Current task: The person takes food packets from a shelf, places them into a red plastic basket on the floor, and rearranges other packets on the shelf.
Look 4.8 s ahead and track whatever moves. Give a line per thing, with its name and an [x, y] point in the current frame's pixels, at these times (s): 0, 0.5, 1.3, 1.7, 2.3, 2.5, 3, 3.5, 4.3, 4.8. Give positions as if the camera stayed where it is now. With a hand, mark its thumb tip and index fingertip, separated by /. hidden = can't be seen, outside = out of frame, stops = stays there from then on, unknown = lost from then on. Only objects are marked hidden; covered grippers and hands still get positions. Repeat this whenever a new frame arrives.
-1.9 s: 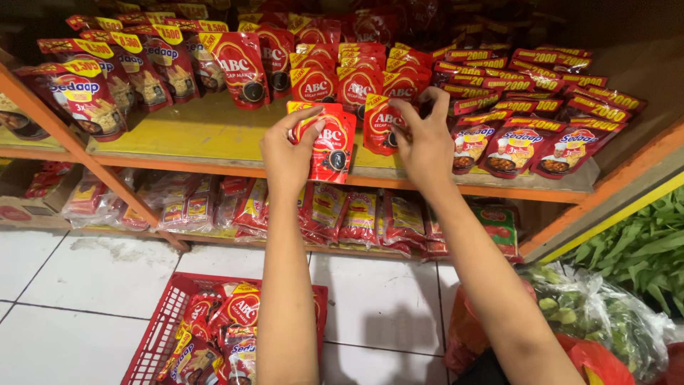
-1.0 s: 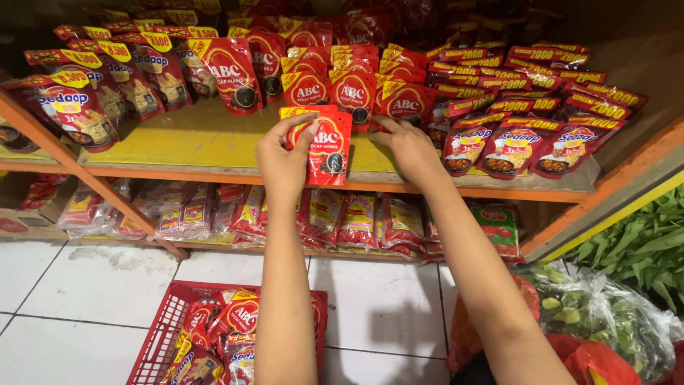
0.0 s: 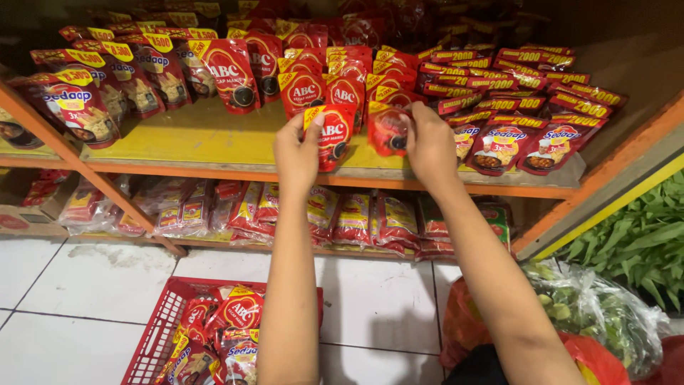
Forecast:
small red ABC soy sauce pouch: [330, 137] [345, 138] [394, 131] [411, 124] hidden hidden hidden hidden hidden hidden
large maroon Sedaap pouch: [189, 361] [189, 361] [189, 361] [189, 361] [189, 361] [189, 361] [189, 361] [193, 363] [214, 371] [214, 371]
left hand: [320, 116]/[323, 113] [333, 118]/[339, 115] [398, 153]/[357, 100] [412, 146]/[376, 104] [198, 263]/[194, 247] [199, 355]/[195, 350] [235, 358]/[219, 354] [233, 372]/[214, 354] [242, 374]/[235, 351] [216, 332]/[189, 337]
right hand: [404, 115]/[410, 111] [418, 105]/[427, 79] [439, 119]/[440, 97] [446, 108]/[450, 93] [312, 192]/[311, 186] [261, 285]/[256, 276] [286, 340]/[275, 326] [277, 337]/[281, 320] [271, 325]/[268, 315] [267, 330]/[265, 321]

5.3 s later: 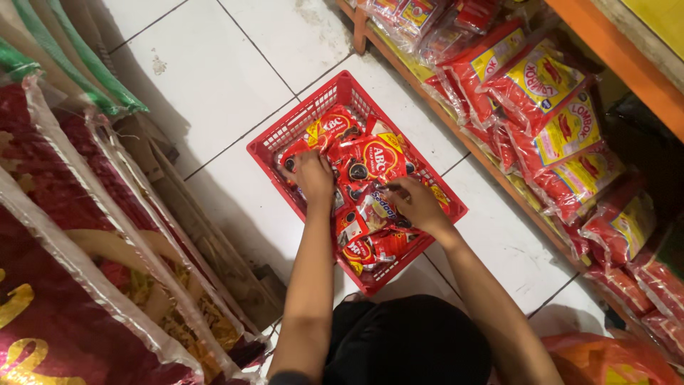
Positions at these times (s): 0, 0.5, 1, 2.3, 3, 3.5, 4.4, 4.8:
small red ABC soy sauce pouch: hidden hidden [395, 192] [487, 170] outside outside outside outside
small red ABC soy sauce pouch: hidden [411, 164] [411, 162] [520, 106] outside outside outside outside
small red ABC soy sauce pouch: [291, 160] [291, 160] [289, 158] hidden outside outside outside outside
left hand: [320, 154]/[320, 152] [412, 183]/[409, 178] [325, 167]/[303, 138] [451, 158]/[454, 115] outside outside outside outside
right hand: [387, 194]/[388, 186] [400, 185]/[409, 170] [402, 185]/[408, 174] [530, 157]/[536, 120] outside outside outside outside

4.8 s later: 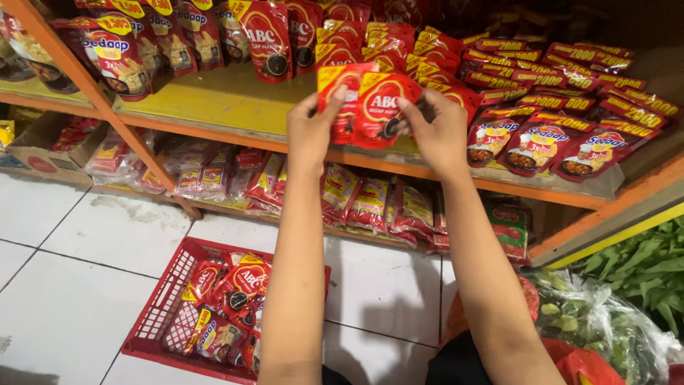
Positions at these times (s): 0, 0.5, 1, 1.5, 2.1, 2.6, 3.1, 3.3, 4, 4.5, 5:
small red ABC soy sauce pouch: [383, 110] [389, 105] [403, 102] hidden hidden hidden hidden hidden hidden hidden hidden
small red ABC soy sauce pouch: [340, 102] [325, 109] [369, 100] [396, 102] [404, 91] [387, 117] [396, 111] [409, 103] [399, 103] [397, 102] [396, 92]
left hand: [341, 93]/[343, 93] [314, 97]/[318, 92] [370, 126]/[334, 75] [405, 129]/[362, 70] [409, 127]/[375, 66] [372, 152]/[339, 108] [388, 130]/[359, 92] [401, 125]/[365, 77] [385, 111]/[371, 101] [366, 105]/[365, 106] [376, 102]/[360, 83]
right hand: [400, 101]/[407, 115] [408, 102]/[424, 76] [417, 119]/[435, 106] [420, 135]/[436, 125] [428, 127]/[435, 113] [406, 150]/[421, 142] [409, 123]/[427, 123] [421, 113]/[437, 113] [413, 116]/[419, 113] [412, 115]/[419, 114] [403, 111]/[414, 104]

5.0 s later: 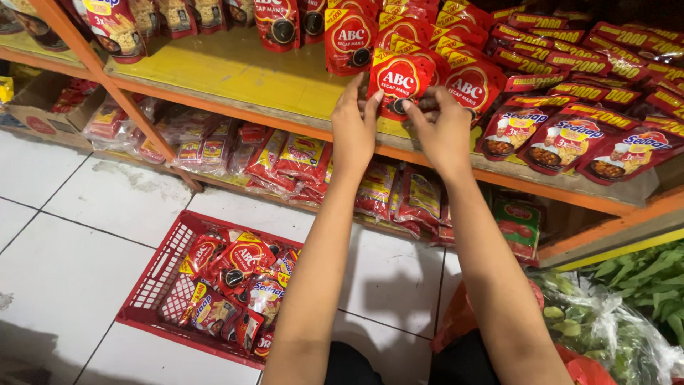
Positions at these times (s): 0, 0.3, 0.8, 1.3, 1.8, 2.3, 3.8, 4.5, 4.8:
small red ABC soy sauce pouch: [400, 83] [389, 89] hidden hidden hidden hidden hidden [368, 96] [368, 96]
large maroon Sedaap pouch: [267, 297] [267, 297] [267, 297] [262, 306] [220, 304] [157, 332] [182, 317] [303, 131] [436, 83]
small maroon Sedaap pouch: hidden hidden [291, 275] [291, 275] [291, 275] [283, 280] [272, 254] [450, 169] [645, 162]
left hand: [379, 93]/[363, 72] [364, 102]/[349, 80] [220, 287]/[219, 280] [251, 306]/[238, 294] [215, 304]/[206, 307] [149, 338]/[153, 333] [162, 332]/[181, 334] [274, 127]/[282, 138] [412, 70]/[411, 85]
right hand: [406, 104]/[418, 97] [409, 115]/[425, 119] [289, 237]/[290, 229] [284, 302]/[292, 290] [270, 257]/[278, 257] [278, 296]/[281, 258] [272, 252]/[276, 223] [481, 157]/[477, 148] outside

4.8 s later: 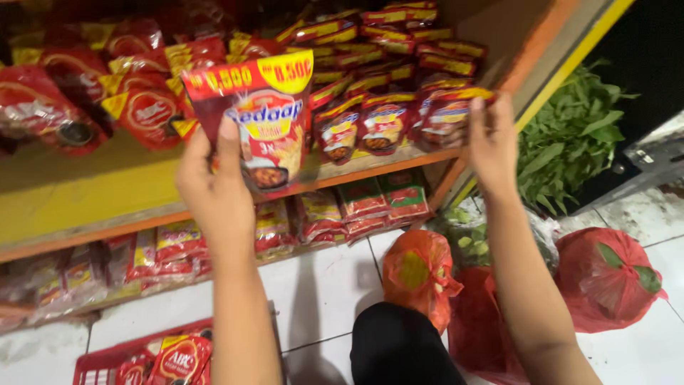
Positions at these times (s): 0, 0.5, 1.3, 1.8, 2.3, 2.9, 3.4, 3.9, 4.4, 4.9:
large maroon Sedaap pouch: [260, 125] [347, 162] [145, 220] outside outside outside outside outside outside outside
small maroon Sedaap pouch: [449, 118] [436, 104] [396, 145] hidden hidden hidden hidden hidden hidden hidden
left hand: [227, 125]/[237, 136] [316, 161]/[323, 163] [175, 185]/[189, 178] [37, 285]/[55, 268] outside outside outside [3, 260]/outside outside outside
right hand: [474, 99]/[476, 105] [413, 134]/[470, 85] [280, 215]/[273, 169] [93, 249]/[96, 247] [18, 215]/[28, 220] outside outside outside outside/[4, 174] [170, 370]/[146, 377]

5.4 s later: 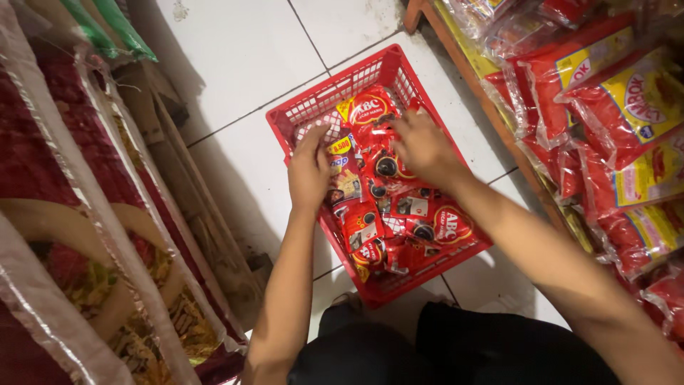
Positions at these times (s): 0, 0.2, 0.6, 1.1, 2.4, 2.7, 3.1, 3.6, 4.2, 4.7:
large maroon Sedaap pouch: [342, 171] [342, 171] [340, 172] [353, 159] [346, 160] [344, 161] [343, 145] outside outside outside
large maroon Sedaap pouch: hidden [422, 118] [422, 118] [416, 130] [411, 144] [411, 147] [419, 149] outside outside outside
large red ABC soy sauce pouch: [390, 158] [409, 156] [400, 172] stops
left hand: [318, 152]/[325, 128] [316, 155]/[323, 127] [312, 150]/[315, 126] [340, 144]/[334, 133] [336, 150]/[337, 152] [345, 150]/[346, 159] [336, 151]/[333, 143] outside outside outside
right hand: [392, 146]/[393, 130] [358, 180]/[361, 165] [358, 182]/[358, 175] [436, 128]/[442, 121] [433, 147]/[438, 139] [423, 148]/[435, 146] [437, 142]/[438, 131] outside outside outside

